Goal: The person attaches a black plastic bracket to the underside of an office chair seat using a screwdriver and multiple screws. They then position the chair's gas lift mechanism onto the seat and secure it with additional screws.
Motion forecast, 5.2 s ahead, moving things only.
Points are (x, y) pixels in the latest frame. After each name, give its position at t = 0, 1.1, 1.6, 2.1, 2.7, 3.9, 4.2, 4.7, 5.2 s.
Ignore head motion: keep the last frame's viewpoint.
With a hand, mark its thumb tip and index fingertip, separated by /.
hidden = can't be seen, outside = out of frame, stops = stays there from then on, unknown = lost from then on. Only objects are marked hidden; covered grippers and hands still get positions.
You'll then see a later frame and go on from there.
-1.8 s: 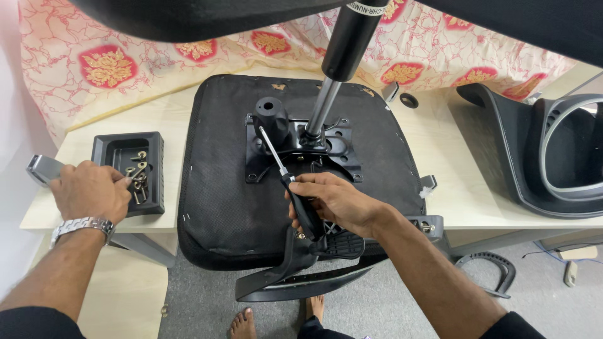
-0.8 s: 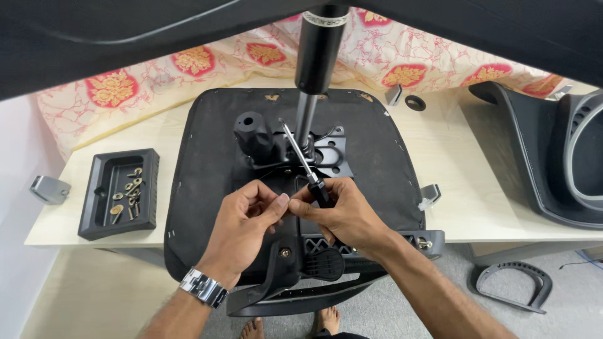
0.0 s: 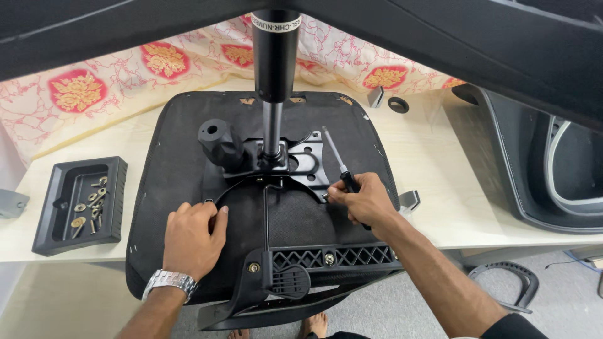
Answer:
black-handled screwdriver: (347, 177) (330, 178) (334, 184) (333, 176) (332, 180) (323, 181) (327, 184) (363, 177) (363, 177)
left hand: (227, 208)/(216, 226) (228, 209)/(216, 229) (285, 107)/(261, 71) (306, 89)/(293, 93) (302, 93)/(289, 92) (307, 93)/(294, 96) (302, 95)/(271, 84) (340, 193)/(333, 182) (330, 196)/(326, 189)
right hand: (331, 190)/(334, 196) (324, 191)/(333, 200) (321, 196)/(332, 200) (320, 189)/(327, 192) (322, 192)/(332, 195) (322, 188)/(334, 191) (318, 190)/(331, 191) (350, 179)/(350, 196) (349, 179)/(349, 196)

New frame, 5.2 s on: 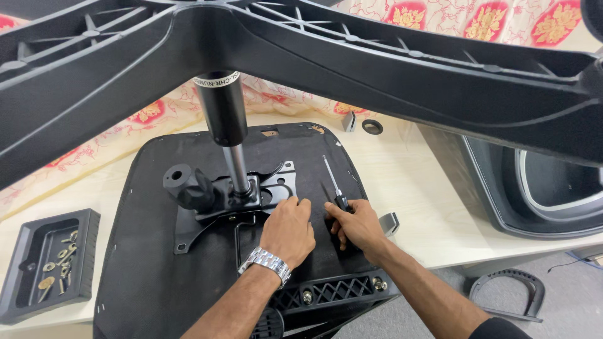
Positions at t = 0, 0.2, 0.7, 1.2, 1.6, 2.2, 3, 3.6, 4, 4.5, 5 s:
black-handled screwdriver: (341, 201) (340, 200) (340, 199) (340, 198) (339, 198) (339, 198) (338, 199) (338, 199) (337, 199) (337, 199) (349, 188)
left hand: (309, 225)/(304, 217) (311, 224)/(303, 219) (296, 227)/(301, 223) (301, 231)/(307, 221) (305, 226)/(297, 222) (304, 223)/(302, 219) (307, 229)/(292, 224) (299, 228)/(303, 219) (304, 225)/(300, 222) stops
right hand: (326, 204)/(330, 221) (327, 205)/(330, 221) (327, 204)/(330, 221) (326, 205)/(329, 222) (326, 206)/(329, 222) (325, 206)/(328, 222) (325, 207)/(327, 223) (326, 210)/(328, 224) (326, 210)/(329, 224) (325, 211)/(327, 224) (361, 211)/(361, 191)

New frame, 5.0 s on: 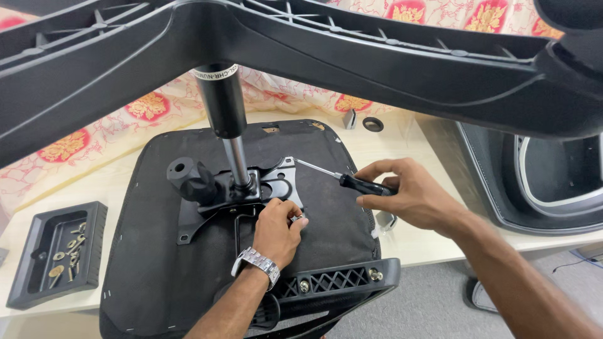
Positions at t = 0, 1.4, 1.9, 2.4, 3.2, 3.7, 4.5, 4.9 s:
black-handled screwdriver: (349, 181) (311, 183) (309, 182) (309, 184) (307, 190) (306, 194) (304, 183) (294, 179)
right hand: (360, 203)/(360, 185) (303, 187)/(310, 165) (301, 192)/(306, 169) (301, 196)/(304, 172) (303, 211)/(297, 190) (299, 214)/(294, 194) (275, 185)/(309, 182) (281, 186)/(273, 158)

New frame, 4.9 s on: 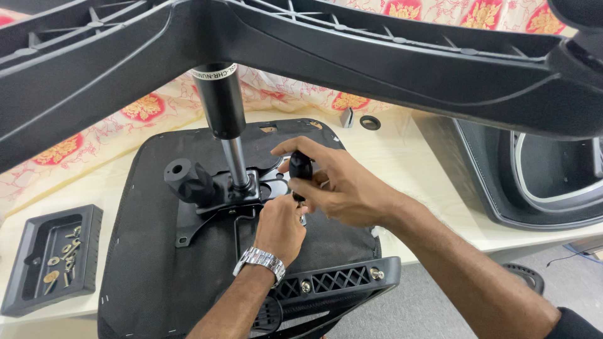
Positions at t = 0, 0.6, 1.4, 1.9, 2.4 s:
left hand: (303, 211)/(300, 209) (315, 201)/(310, 196) (299, 190)/(295, 154) (295, 189)/(290, 154) (299, 190)/(298, 159)
right hand: (287, 184)/(277, 155) (277, 187)/(314, 168) (288, 174)/(283, 155) (281, 173)/(280, 153) (285, 169)/(289, 154)

